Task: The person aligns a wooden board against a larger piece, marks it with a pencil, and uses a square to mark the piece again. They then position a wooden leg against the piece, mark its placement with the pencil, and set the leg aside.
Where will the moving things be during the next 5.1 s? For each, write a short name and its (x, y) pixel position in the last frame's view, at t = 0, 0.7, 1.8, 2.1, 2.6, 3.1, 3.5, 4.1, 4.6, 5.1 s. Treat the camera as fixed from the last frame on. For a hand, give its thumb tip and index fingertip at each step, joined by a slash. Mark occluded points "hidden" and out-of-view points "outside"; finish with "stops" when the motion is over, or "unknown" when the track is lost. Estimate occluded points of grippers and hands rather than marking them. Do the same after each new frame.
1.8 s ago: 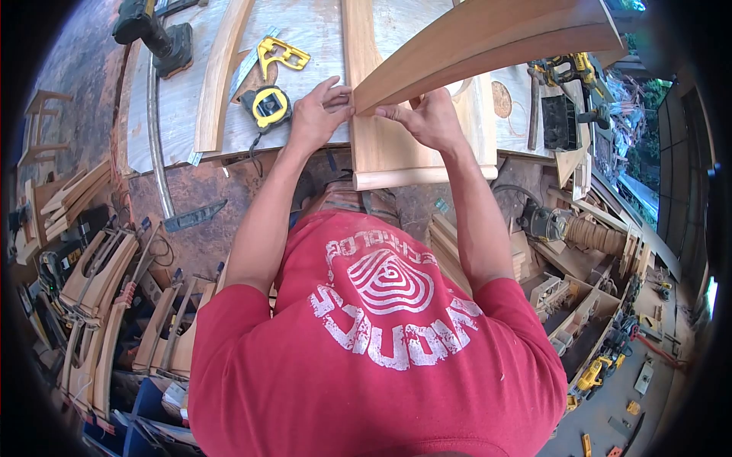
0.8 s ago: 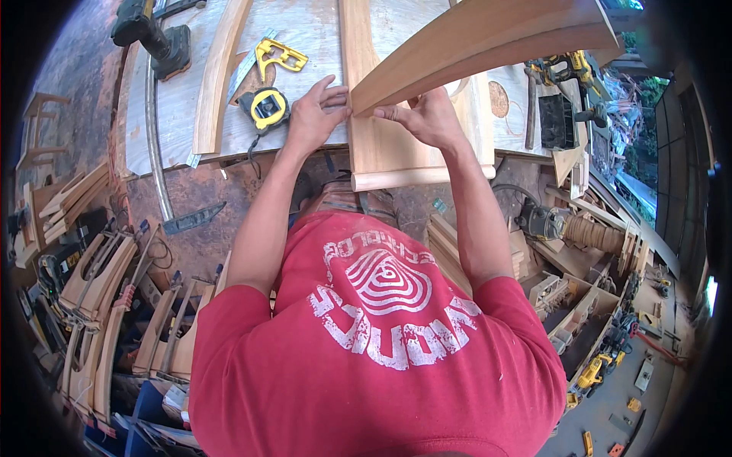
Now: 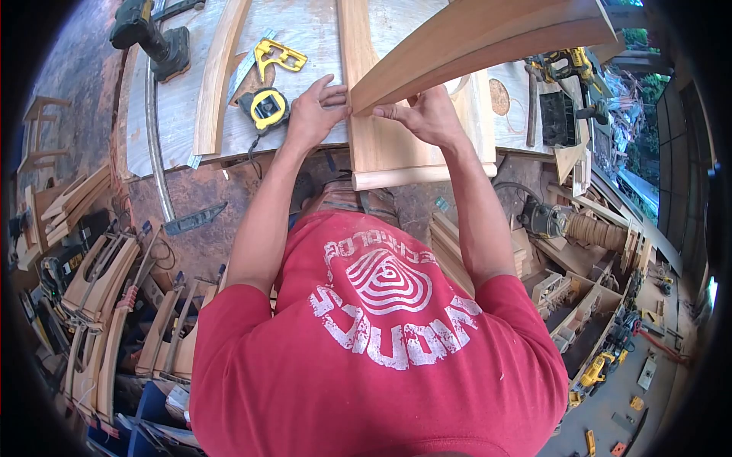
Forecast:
curved wooden leg: (476, 37) (476, 37) (434, 45) (406, 40) outside (308, 1) outside outside outside outside
wooden pencil: hidden hidden hidden hidden (453, 109) (401, 122) (404, 131) (406, 117) (469, 182) (450, 215)
left hand: (350, 110)/(331, 76) (350, 110)/(331, 77) (361, 118)/(347, 69) (360, 118)/(354, 83) (358, 118)/(349, 93) (365, 118)/(353, 98) (364, 115)/(354, 98) (364, 117)/(355, 97) (378, 113)/(365, 86) (331, 36)/(305, 43)
right hand: (374, 112)/(383, 86) (372, 112)/(383, 83) (377, 114)/(386, 77) (379, 114)/(387, 68) (492, 94)/(447, 90) (399, 114)/(395, 117) (404, 121)/(400, 122) (404, 101)/(400, 106) (457, 158)/(443, 172) (469, 181)/(449, 184)

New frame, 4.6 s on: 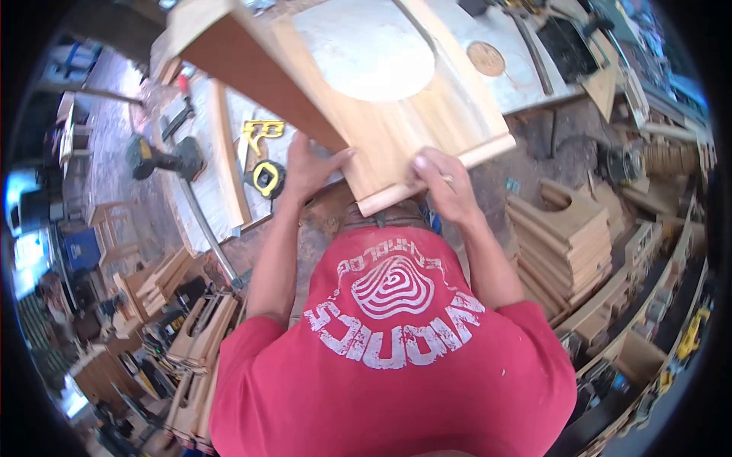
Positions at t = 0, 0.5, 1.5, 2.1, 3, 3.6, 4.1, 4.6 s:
curved wooden leg: (261, 69) (255, 72) (289, 89) stops
wooden pencil: (445, 178) (450, 216) (490, 214) (513, 205) hidden hidden hidden hidden
yellow combination square: (256, 133) (256, 133) (258, 133) (179, 88) (431, 97) (493, 61) stops
left hand: (348, 147)/(329, 128) (284, 102)/(276, 113) (261, 144)/(242, 127) (192, 86)/(162, 80) (425, 112)/(408, 102) (528, 102)/(513, 85) (489, 71)/(481, 70) (480, 69)/(476, 66)
right hand: (417, 161)/(416, 178) (452, 174)/(442, 183) (483, 197)/(476, 193) (503, 193)/(501, 191) (532, 120)/(515, 93) (537, 75)/(524, 64) (526, 70)/(517, 63) (523, 65)/(515, 58)

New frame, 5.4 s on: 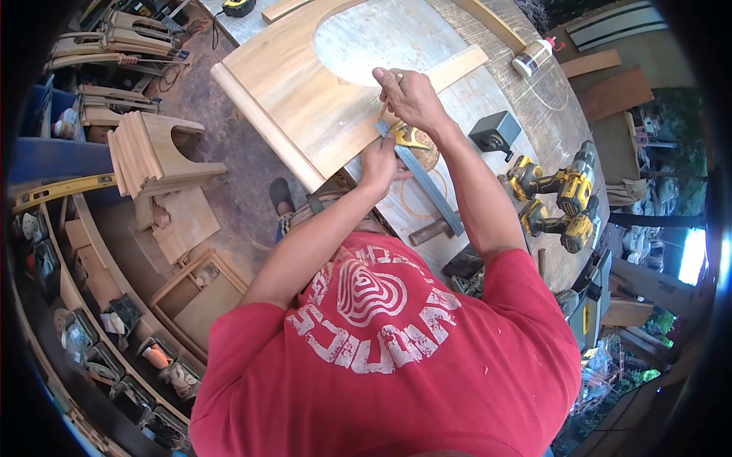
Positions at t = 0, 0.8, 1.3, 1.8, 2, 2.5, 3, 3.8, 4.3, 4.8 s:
curved wooden leg: (282, 8) (282, 8) (282, 8) outside outside outside (388, 107) (418, 111) (402, 121) (403, 118)
wooden pencil: (389, 96) (368, 78) (421, 144) (465, 212) (406, 225) (402, 176) hidden hidden hidden hidden
yellow combination square: (409, 149) (410, 149) (443, 161) (458, 149) stops
left hand: (393, 132)/(400, 138) (392, 133)/(399, 138) (437, 158)/(429, 168) (314, 1)/outside (305, 6)/outside (290, 19)/(292, 20) (349, 131)/(345, 122) (344, 166)/(338, 129) (327, 180)/(319, 154) (325, 182)/(313, 156)
right hand: (374, 71)/(386, 97) (355, 77)/(373, 94) (469, 101)/(458, 120) (473, 184)/(459, 186) (437, 189)/(422, 192) (397, 182)/(392, 186) (363, 101)/(405, 86) (394, 67)/(430, 66) (395, 71)/(429, 73) (392, 75)/(431, 75)

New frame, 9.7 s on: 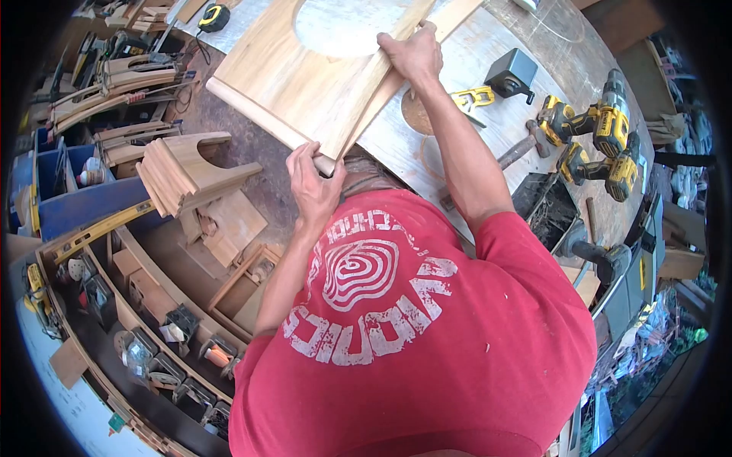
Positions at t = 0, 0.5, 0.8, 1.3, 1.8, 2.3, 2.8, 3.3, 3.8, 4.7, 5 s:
curved wooden leg: (373, 73) (373, 74) (374, 73) (375, 71) (367, 81) (364, 61) (366, 54) (364, 78) (364, 76) (388, 46) (396, 53)
wooden pencil: hidden hidden hidden hidden (415, 29) (306, 113) (306, 114) (346, 41) (344, 33) (435, 66) (425, 63)
left hand: (339, 163)/(317, 144) (341, 169)/(289, 144) (335, 152)/(278, 152) (401, 142)/(380, 94) (392, 126)/(379, 99) (391, 129)/(378, 114) (390, 129)/(377, 115) (392, 124)/(377, 109) (392, 125)/(375, 109) (364, 114)/(367, 100) (366, 113)/(369, 93)
right hand: (380, 40)/(425, 28) (381, 40)/(424, 28) (380, 39)/(425, 25) (380, 38)/(426, 25) outside/(393, 9) (281, 110)/(312, 111) (284, 115)/(312, 115) (320, 42)/(349, 43) (332, 42)/(351, 36) (429, 64)/(433, 59) (423, 63)/(424, 59)

